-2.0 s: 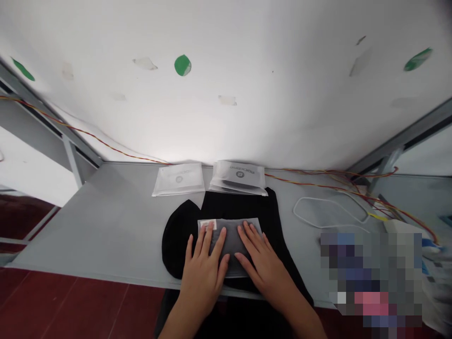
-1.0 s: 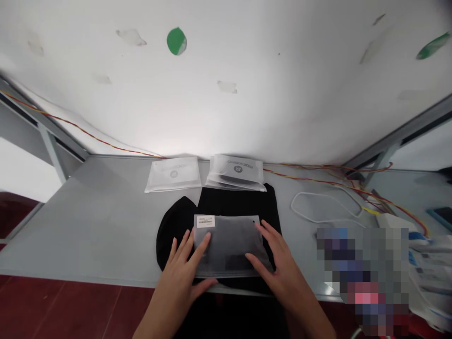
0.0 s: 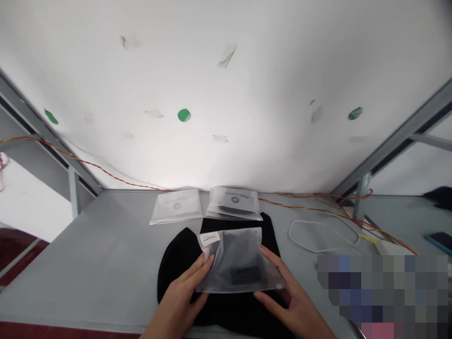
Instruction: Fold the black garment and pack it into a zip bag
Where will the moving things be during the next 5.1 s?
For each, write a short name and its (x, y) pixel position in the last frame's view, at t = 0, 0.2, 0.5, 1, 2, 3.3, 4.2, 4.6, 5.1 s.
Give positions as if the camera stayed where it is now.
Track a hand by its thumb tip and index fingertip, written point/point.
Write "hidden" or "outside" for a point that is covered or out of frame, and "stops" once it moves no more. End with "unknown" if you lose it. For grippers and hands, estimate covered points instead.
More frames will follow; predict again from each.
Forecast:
frosted zip bag with dark contents and barcode label: (237, 261) (235, 220) (232, 196) stops
black garment: (226, 303) (226, 303) (226, 303) (226, 303) (226, 303) (231, 271) (232, 305) (227, 326) (219, 320)
left hand: (200, 287)/(214, 256) (206, 242)/(216, 216) (208, 214)/(217, 195) (202, 217)/(212, 199) (209, 215)/(206, 219) (212, 231)/(207, 227) (193, 247)/(207, 245) (186, 257)/(196, 258) (185, 338)/(199, 298)
right hand: (259, 286)/(259, 250) (260, 236)/(260, 214) (248, 200)/(250, 190) (248, 206)/(247, 194) (243, 213)/(243, 194) (258, 225)/(259, 218) (278, 257)/(265, 250) (284, 271)/(269, 258) (289, 295)/(271, 273)

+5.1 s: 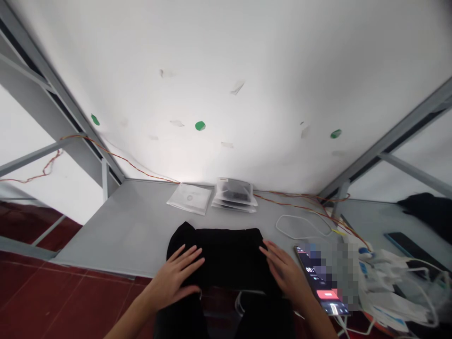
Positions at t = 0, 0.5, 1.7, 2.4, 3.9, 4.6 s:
black garment: (222, 257) (223, 257) (221, 248) (219, 247) (230, 247) (240, 246)
left hand: (196, 281)/(206, 257) (179, 272)/(190, 265) (202, 244)/(204, 246) (199, 249)/(206, 246) (205, 250)/(202, 240) (223, 260)/(230, 236)
right hand: (269, 263)/(258, 248) (287, 298)/(265, 280) (252, 248)/(250, 242) (250, 251)/(238, 239) (223, 244)/(218, 231) (262, 238)/(258, 227)

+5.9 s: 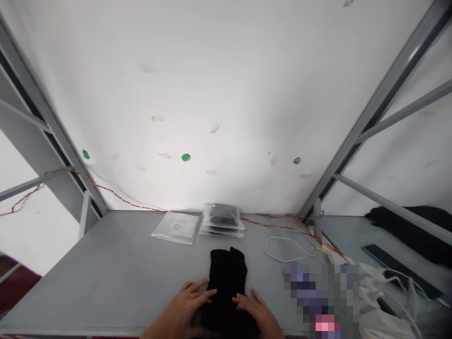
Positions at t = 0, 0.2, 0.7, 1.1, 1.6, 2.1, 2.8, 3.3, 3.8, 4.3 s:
black garment: (227, 287) (227, 282) (226, 271) (225, 271) (225, 289) (227, 290) (239, 287) (239, 287) (236, 295) (246, 311)
frosted zip bag with printed logo: (177, 227) (177, 227) (177, 227) (177, 227) (177, 227) (177, 227) (177, 227) (170, 246) (175, 273) (188, 278)
left hand: (205, 331)/(216, 298) (211, 299)/(213, 286) (214, 266)/(208, 258) (215, 273)/(220, 256) (214, 273)/(220, 260) (222, 283)/(224, 261) (168, 294)/(175, 279) (154, 259)/(154, 255) (186, 303)/(184, 288) (193, 308)/(194, 306)
right hand: outside/(233, 311) (241, 303)/(240, 284) (237, 262)/(240, 250) (238, 267)/(237, 252) (239, 281)/(240, 287) (235, 283)/(235, 266) (210, 297)/(206, 285) (196, 252)/(200, 238) (235, 287)/(244, 257) (244, 299)/(247, 279)

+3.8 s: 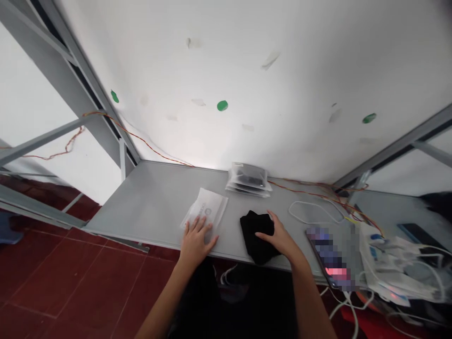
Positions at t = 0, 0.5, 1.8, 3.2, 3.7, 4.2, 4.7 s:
black garment: (258, 236) (268, 248) (247, 251) (247, 238) (245, 235) stops
frosted zip bag with printed logo: (206, 214) (217, 219) (222, 220) (224, 217) (220, 220) (227, 217) (221, 225)
left hand: (213, 235)/(212, 225) (219, 239)/(220, 238) (219, 239)/(223, 241) (223, 240)/(224, 242) (224, 242)/(224, 245) (228, 240)/(228, 244) (231, 246)/(230, 250)
right hand: (257, 231)/(266, 210) (265, 240)/(267, 227) (245, 241)/(242, 229) (253, 224)/(258, 218) (246, 234)/(250, 217) (248, 227)/(255, 219) (249, 220)/(248, 214)

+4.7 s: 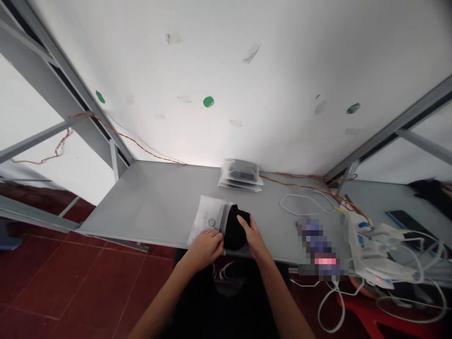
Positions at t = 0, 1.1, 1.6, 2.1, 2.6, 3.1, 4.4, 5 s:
black garment: (234, 228) (238, 230) (233, 234) (231, 227) (233, 222) (234, 218) (230, 213) (221, 217)
frosted zip bag with printed logo: (211, 221) (215, 228) (214, 222) (213, 218) (214, 212) (222, 212) (226, 211) (218, 216)
left hand: (222, 241)/(222, 246) (223, 201)/(225, 203) (219, 255)/(217, 258) (215, 249)/(218, 251) (223, 227)/(218, 229) (231, 230)/(231, 231) (227, 240)/(230, 239) (218, 244)/(220, 248)
right hand: (239, 216)/(240, 210) (237, 218)/(240, 212) (240, 236)/(246, 220) (233, 230)/(243, 220) (233, 226)/(243, 219) (233, 227)/(244, 221) (235, 219)/(246, 215) (234, 212)/(235, 209)

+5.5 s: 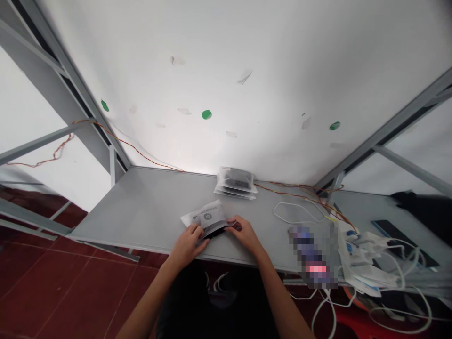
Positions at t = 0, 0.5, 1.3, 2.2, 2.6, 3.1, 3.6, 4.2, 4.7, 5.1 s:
black garment: (209, 222) (213, 223) (215, 222) (216, 222) (216, 220) (216, 219) (216, 221) (219, 222) (220, 230) (219, 237)
frosted zip bag with printed logo: (206, 218) (211, 220) (213, 221) (215, 221) (216, 219) (214, 218) (216, 220) (217, 219) (219, 230) (217, 237)
left hand: (205, 238)/(202, 240) (199, 230)/(199, 236) (192, 233)/(197, 236) (211, 234)/(216, 220) (212, 234)/(217, 219) (205, 230)/(217, 223) (205, 242)/(218, 229) (204, 229)/(213, 221) (205, 219)/(205, 218) (200, 219)/(199, 225)
right hand: (226, 228)/(229, 224) (229, 235)/(233, 240) (234, 236)/(236, 241) (224, 234)/(221, 222) (224, 231)/(219, 223) (232, 228)/(219, 226) (236, 239)/(225, 231) (238, 227)/(230, 221) (239, 220)/(233, 220) (234, 221)/(233, 225)

